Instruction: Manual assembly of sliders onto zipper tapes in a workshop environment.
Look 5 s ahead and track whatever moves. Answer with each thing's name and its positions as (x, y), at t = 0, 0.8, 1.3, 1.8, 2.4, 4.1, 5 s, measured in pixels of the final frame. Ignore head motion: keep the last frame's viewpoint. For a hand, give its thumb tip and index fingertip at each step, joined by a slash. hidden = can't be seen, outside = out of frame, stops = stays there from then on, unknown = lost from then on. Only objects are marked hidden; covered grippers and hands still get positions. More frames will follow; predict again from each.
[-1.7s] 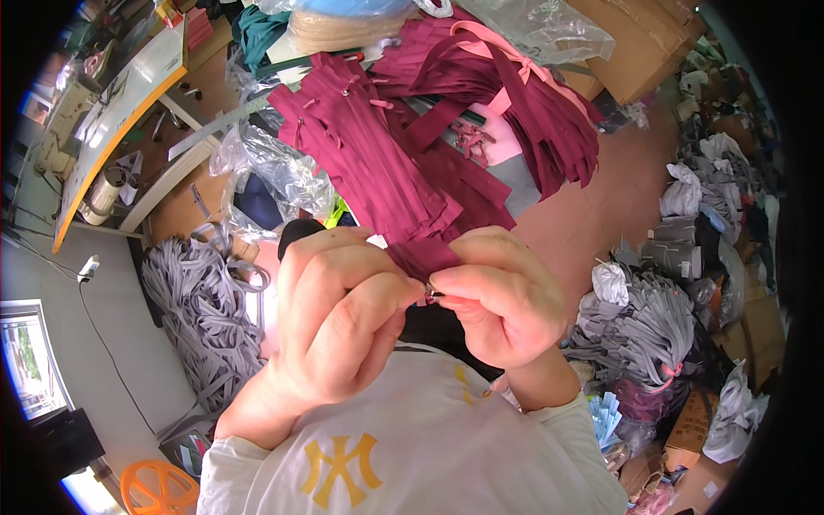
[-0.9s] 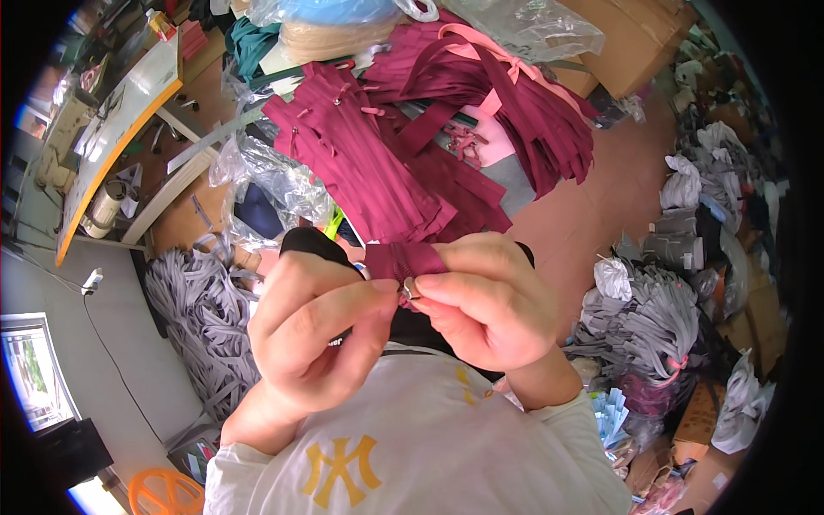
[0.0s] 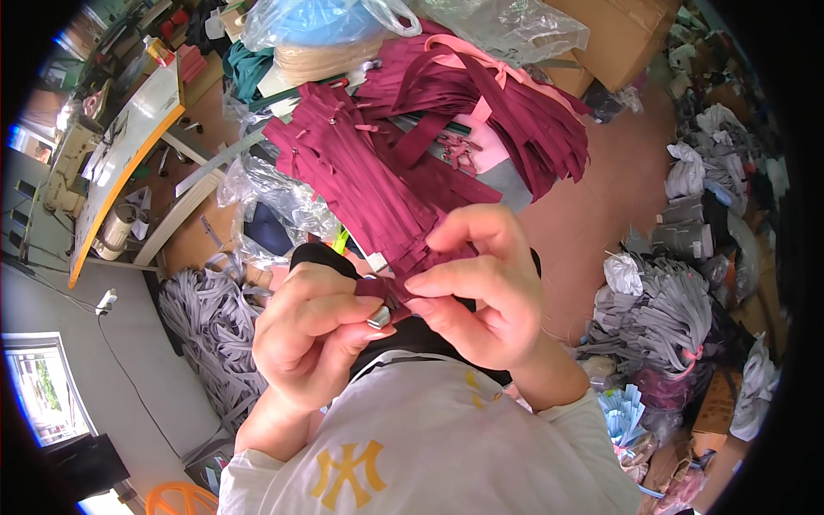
maroon zipper tape: (389, 291) (391, 291) (395, 324) (399, 318) (401, 325) (410, 330) (397, 292)
metal zipper slider with maroon pull tab: (379, 317) (389, 311) (374, 310) (384, 306) (386, 309) (397, 304) (412, 331)
left hand: (385, 326)/(370, 304) (396, 321)/(373, 305) (377, 325)/(360, 307) (386, 317)/(372, 298) (383, 318)/(375, 301) (379, 324)/(389, 295) (386, 336)/(372, 335)
right hand: (411, 297)/(413, 277) (409, 300)/(407, 292) (404, 309)/(404, 299) (408, 311)/(412, 295) (410, 311)/(409, 295) (420, 304)/(400, 283) (422, 316)/(419, 313)

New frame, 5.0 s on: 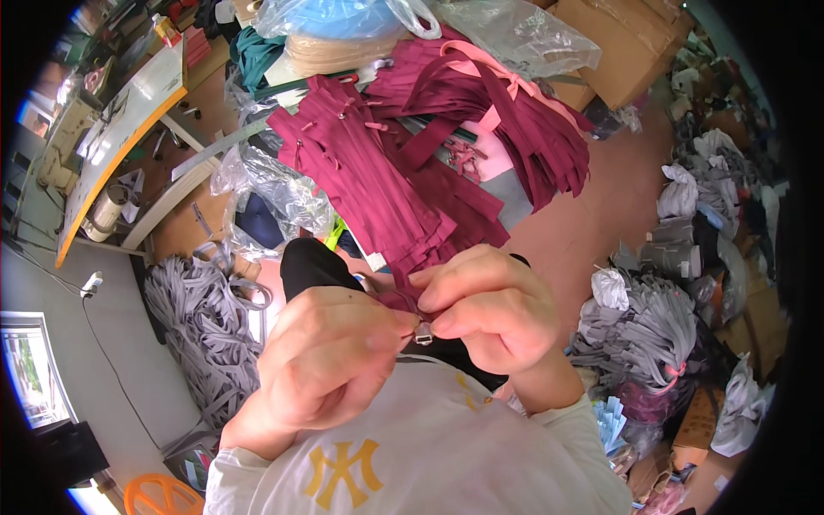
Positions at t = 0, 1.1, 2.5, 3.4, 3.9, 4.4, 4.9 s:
maroon zipper tape: (409, 294) (420, 307) (425, 320) (406, 320) (411, 312) (405, 306) (404, 317)
metal zipper slider with maroon pull tab: (422, 333) (400, 304) (399, 316) (402, 298) (411, 281) (394, 277) (391, 272)
left hand: (394, 337)/(389, 336) (394, 323)/(387, 304) (374, 315)/(384, 311) (384, 318)/(366, 255) (380, 302)/(370, 254) (379, 297)/(384, 268) (372, 297)/(376, 265)
right hand: (430, 319)/(431, 316) (428, 325)/(455, 263) (425, 319)/(448, 314) (424, 304)/(402, 280) (425, 292)/(414, 267) (415, 291)/(404, 266) (417, 300)/(408, 288)

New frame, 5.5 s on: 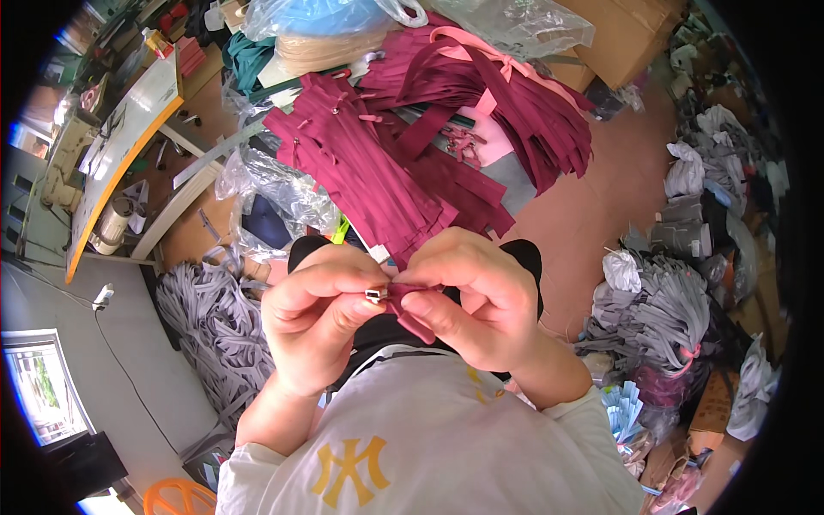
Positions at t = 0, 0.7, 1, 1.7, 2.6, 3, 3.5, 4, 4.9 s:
maroon zipper tape: (404, 295) (413, 318) (401, 300) (380, 310) (389, 314) (387, 310) (399, 311) (391, 309) (399, 296)
metal zipper slider with maroon pull tab: (376, 296) (394, 319) (374, 303) (356, 295) (388, 287) (384, 269) (392, 278) (394, 284) (400, 316)
left hand: (378, 307)/(371, 284) (393, 330)/(386, 306) (381, 322)/(375, 297) (345, 309)/(349, 286) (359, 291)/(383, 277) (369, 295)/(376, 264) (370, 297)/(378, 271) (374, 284)/(377, 278) (378, 311)/(373, 305)
right hand: (404, 303)/(407, 285) (406, 299)/(403, 291) (395, 309)/(397, 292) (394, 313)/(394, 294) (411, 300)/(408, 292) (417, 301)/(409, 291) (420, 299)/(414, 285) (421, 302)/(413, 290) (400, 316)/(407, 296)

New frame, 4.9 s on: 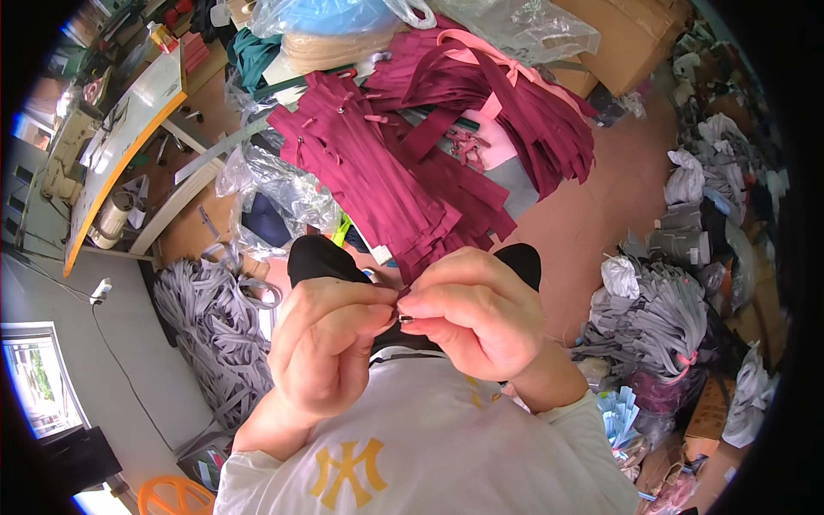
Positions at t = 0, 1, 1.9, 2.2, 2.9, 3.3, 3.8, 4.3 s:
metal zipper slider with maroon pull tab: (404, 317) (385, 277) (364, 268) (334, 258) (367, 283) (371, 292) (385, 304) (415, 327)
left hand: (382, 312)/(377, 306) (376, 300)/(375, 269) (348, 281)/(352, 265) (317, 269)/(322, 258) (348, 290)/(351, 272) (363, 302)/(360, 283) (384, 313)/(375, 297) (407, 326)/(407, 318)
right hand: (403, 317)/(412, 298) (410, 303)/(409, 275) (393, 292)/(400, 279) (413, 283)/(416, 277) (396, 298)/(409, 288) (400, 297)/(403, 285) (407, 301)/(414, 289) (431, 304)/(425, 298)

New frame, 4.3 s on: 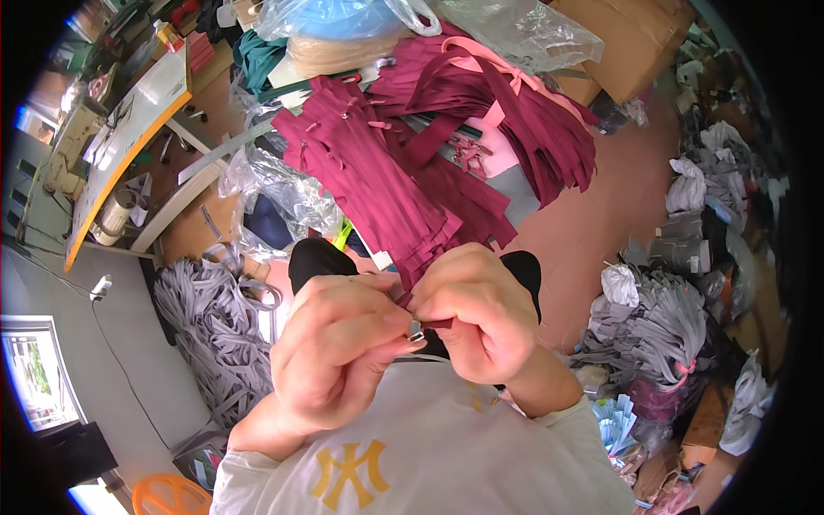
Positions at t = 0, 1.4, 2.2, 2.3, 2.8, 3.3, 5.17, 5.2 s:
maroon zipper tape: (409, 301) (413, 334) (415, 345) (415, 345) (412, 337) (414, 338) (410, 331) (410, 331)
metal zipper slider with maroon pull tab: (416, 332) (391, 324) (394, 340) (394, 339) (395, 332) (391, 315) (392, 326) (391, 326)
left hand: (408, 331)/(408, 323) (387, 336)/(377, 322) (381, 342)/(380, 333) unknown
right hand: (432, 310)/(426, 304) (414, 315)/(427, 304) (411, 326)/(424, 315) (413, 326)/(427, 316) (416, 318)/(430, 308) (414, 324)/(414, 307) stops

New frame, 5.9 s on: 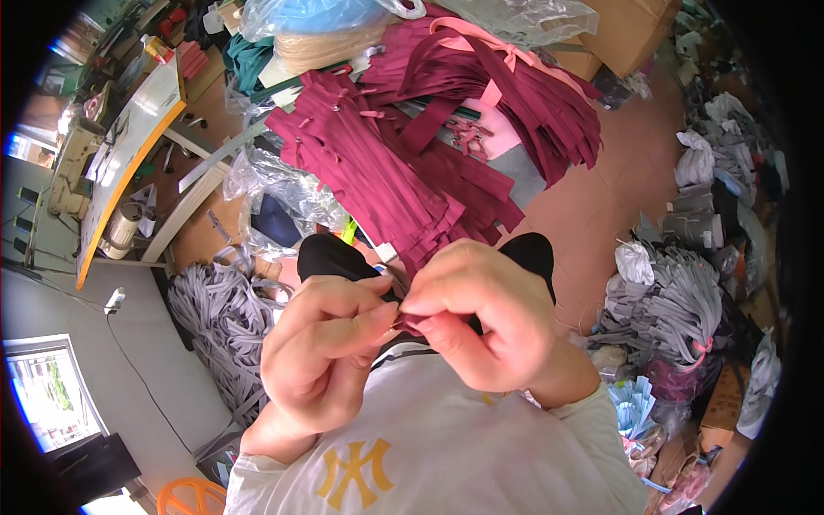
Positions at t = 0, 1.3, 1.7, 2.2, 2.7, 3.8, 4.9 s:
maroon zipper tape: (411, 322) (401, 302) (406, 310) (403, 301) (402, 291) (404, 274) (403, 268)
metal zipper slider with maroon pull tab: (398, 318) (406, 324) (415, 342) (402, 318) (409, 330) (404, 296) (406, 295)
left hand: (387, 328)/(386, 320) (399, 334)/(385, 311) (392, 344)/(396, 341) (386, 329)/(378, 312) (397, 343)/(388, 327) (392, 327)/(385, 306) (399, 326)/(383, 298)
right hand: (416, 318)/(418, 307) (412, 320)/(416, 307) (418, 341)/(421, 328) (415, 325)/(419, 310) (420, 340)/(425, 317) (426, 310)/(423, 286) (423, 308)/(420, 285)

